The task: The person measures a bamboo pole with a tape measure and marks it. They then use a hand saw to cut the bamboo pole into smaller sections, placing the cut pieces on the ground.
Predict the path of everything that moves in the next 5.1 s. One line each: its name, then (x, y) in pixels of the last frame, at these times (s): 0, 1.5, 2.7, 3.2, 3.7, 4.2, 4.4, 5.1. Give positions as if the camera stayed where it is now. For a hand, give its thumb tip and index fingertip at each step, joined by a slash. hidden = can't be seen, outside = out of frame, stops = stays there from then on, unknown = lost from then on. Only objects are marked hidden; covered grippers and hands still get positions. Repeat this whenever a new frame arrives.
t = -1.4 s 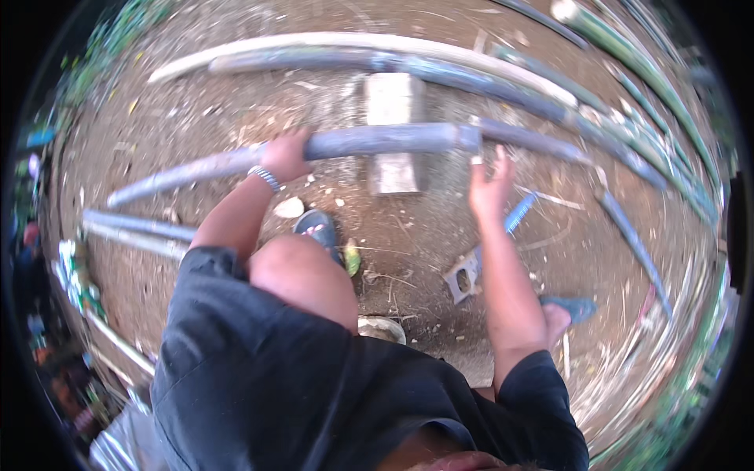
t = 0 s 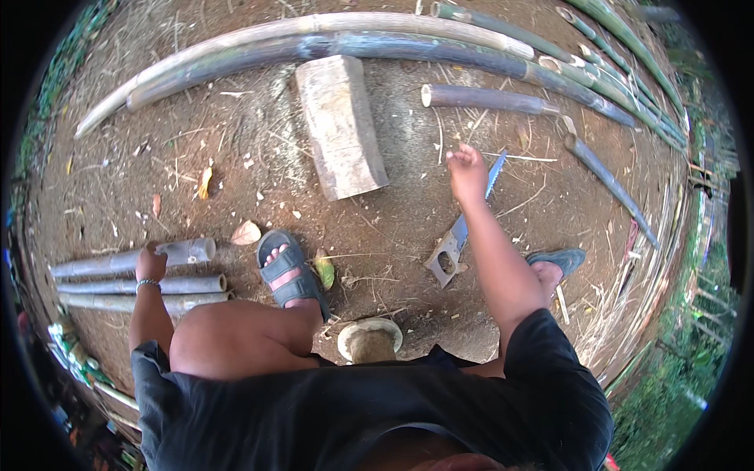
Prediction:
medium grey-purple bamboo section: (134, 259) (88, 322) stops
long blue-grey bamboo pole: (614, 187) (614, 187) (627, 171) (649, 212) (670, 314) (633, 323) (619, 295) (599, 272)
left hand: (161, 255)/(156, 243) (193, 185)/(191, 169) (329, 202)/(328, 161) (332, 201)/(334, 161) (428, 178)/(439, 140) (531, 269)/(543, 219) (484, 234)/(513, 192) (268, 195)/(283, 142)
right hand: (448, 152)/(459, 146) (499, 246)/(507, 239) (562, 125)/(575, 136) (573, 184)/(577, 202) (602, 259)/(596, 249) (500, 239)/(483, 215) (422, 252)/(421, 219) (570, 219)/(553, 206)

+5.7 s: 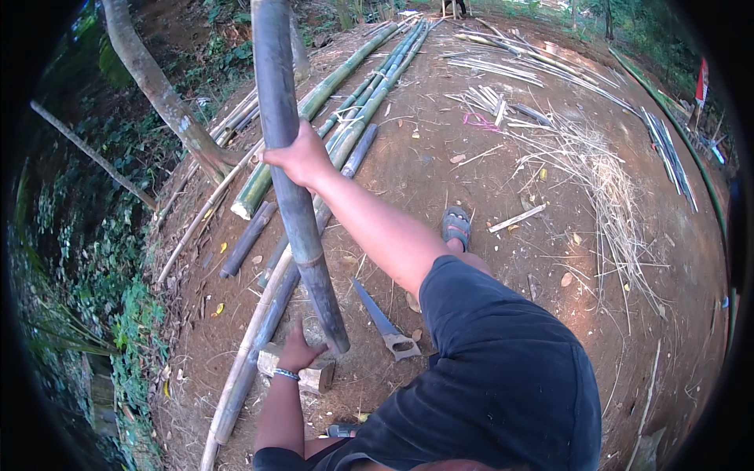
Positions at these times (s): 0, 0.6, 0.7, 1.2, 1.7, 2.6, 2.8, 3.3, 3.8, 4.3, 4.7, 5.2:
long blue-grey bamboo pole: (284, 147) (168, 167) (147, 250) (257, 400) (265, 426) (306, 385) (308, 377) (301, 366) (294, 360) stops
green tape measure: (444, 291) (444, 291) (444, 291) (444, 291) (444, 291) (444, 291) (444, 291) (447, 286) (451, 281) (381, 288) (295, 336) (310, 347)
left hand: (329, 347)/(296, 312) (95, 296)/(104, 283) (95, 316)/(108, 285) (235, 403)/(256, 407) (234, 456)/(240, 460) (258, 444)/(261, 445) (261, 446)/(264, 447) (250, 447)/(261, 459) (241, 436)/(233, 441) (292, 364)/(267, 335) (297, 338)/(303, 331) (301, 337)/(307, 335)
right hand: (263, 156)/(289, 128) (264, 202)/(249, 169) (279, 232)/(258, 207) (330, 314)/(305, 307) (295, 381)/(258, 372) (339, 288)/(314, 279) (367, 281)/(349, 263) (454, 290)/(455, 284) (454, 295)/(448, 289) (376, 297)/(387, 284) (308, 342)/(304, 318) (330, 352)/(293, 331)

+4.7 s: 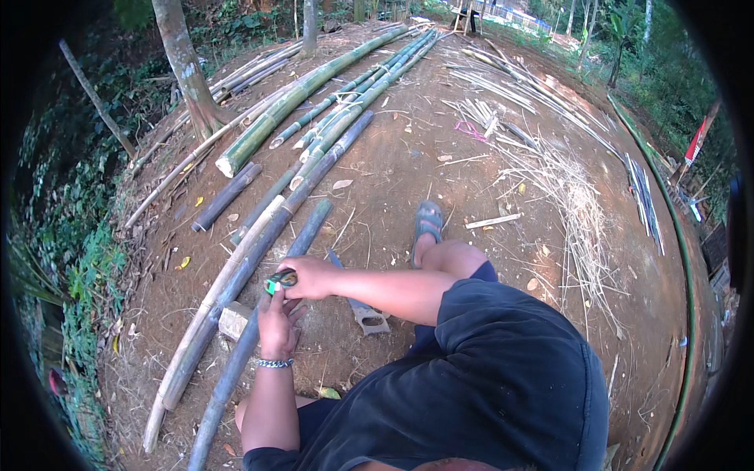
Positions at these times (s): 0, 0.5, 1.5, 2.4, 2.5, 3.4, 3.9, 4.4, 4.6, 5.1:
green tape measure: (279, 281) (294, 296) (320, 285) (326, 282) (309, 291) (221, 392) (219, 399) stops
left hand: (278, 288)/(283, 283) (282, 288)/(286, 288) (137, 403)/(134, 392) (188, 456)/(187, 452) (196, 445)/(195, 442) (204, 436)/(200, 437) (203, 441)/(200, 441) stops
right hand: (286, 295)/(284, 270) (310, 309)/(272, 282) (334, 292)/(314, 287) (389, 219)/(370, 219) (369, 234)/(351, 233) (232, 391)/(224, 383) (228, 400)/(220, 390) stops

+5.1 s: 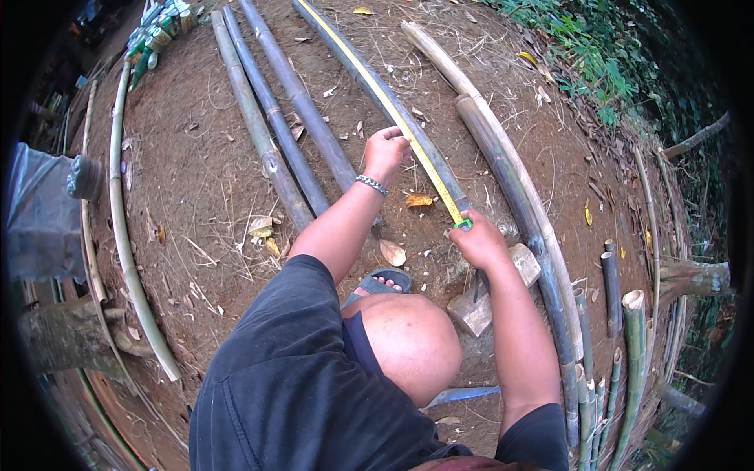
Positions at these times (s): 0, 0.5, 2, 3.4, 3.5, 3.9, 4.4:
long blue-grey bamboo pole: (438, 168) (438, 168) (438, 168) (508, 309) stops
green tape measure: (463, 224) (464, 225) (550, 388) (558, 420) stops
left hand: (407, 138)/(406, 130) (410, 141)/(409, 132) (511, 301)/(522, 284) (514, 355)/(524, 338) (518, 358)/(526, 337) stops
right hand: (455, 232)/(466, 214) (457, 234)/(467, 216) (528, 382)/(538, 369) (544, 415)/(549, 405) stops

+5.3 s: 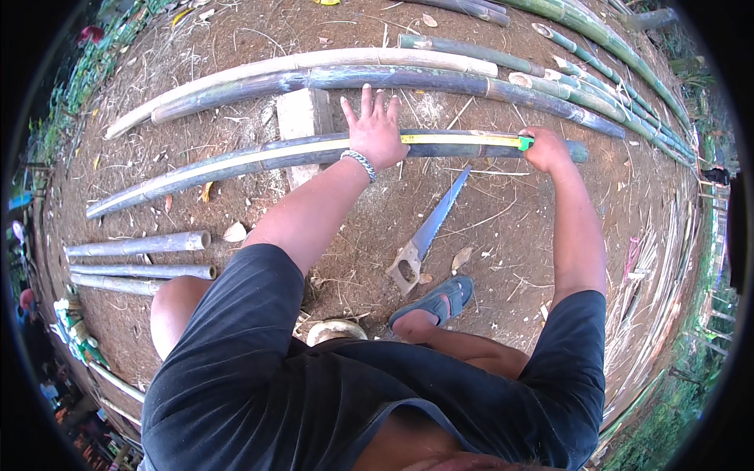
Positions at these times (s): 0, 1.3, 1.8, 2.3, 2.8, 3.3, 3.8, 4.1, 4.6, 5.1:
long blue-grey bamboo pole: (318, 148) (290, 152) (321, 149) (321, 145) (320, 143) (317, 145) stops
green tape measure: (525, 144) (441, 63) (547, 213) (500, 269) stops
hand saw with wooden handle: (425, 235) (425, 235) (425, 235) (425, 235) (429, 232) (503, 290) (428, 179) (419, 186) (416, 190) (414, 200)
left hand: (404, 145)/(392, 96) (407, 148)/(398, 128) (407, 149)/(393, 130) (404, 145)/(386, 132) stops
right hand: (531, 150)/(523, 135) (455, 76)/(449, 58) (545, 222)/(551, 213) (433, 257)/(445, 238) (394, 282)/(405, 268) (473, 345)/(480, 345) (422, 229)/(429, 231) (412, 239)/(418, 242) (406, 243)/(414, 247) (400, 251)/(408, 255)

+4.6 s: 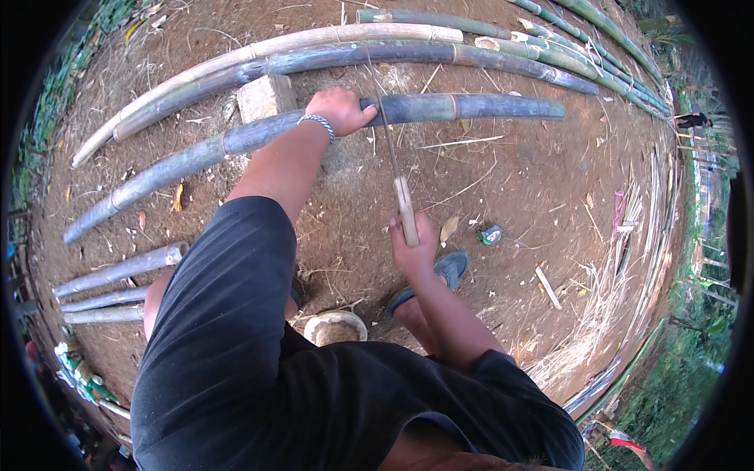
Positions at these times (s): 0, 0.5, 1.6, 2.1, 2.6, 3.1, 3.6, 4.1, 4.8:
hand saw with wooden handle: (394, 161) (392, 172) (386, 128) (389, 160) (392, 181) (399, 175) (391, 151) (392, 120) (388, 169)
left hand: (373, 109)/(351, 108) (375, 105)/(351, 106) (375, 106)/(351, 106) (355, 125)/(350, 103) stops
right hand: (391, 218)/(400, 221) (385, 228)/(394, 230) (386, 186)/(395, 190) (388, 220)/(397, 223) (393, 236)/(401, 232) (400, 230)/(405, 228) (396, 212)/(404, 213) (402, 177)/(406, 179) (394, 226)/(400, 225)

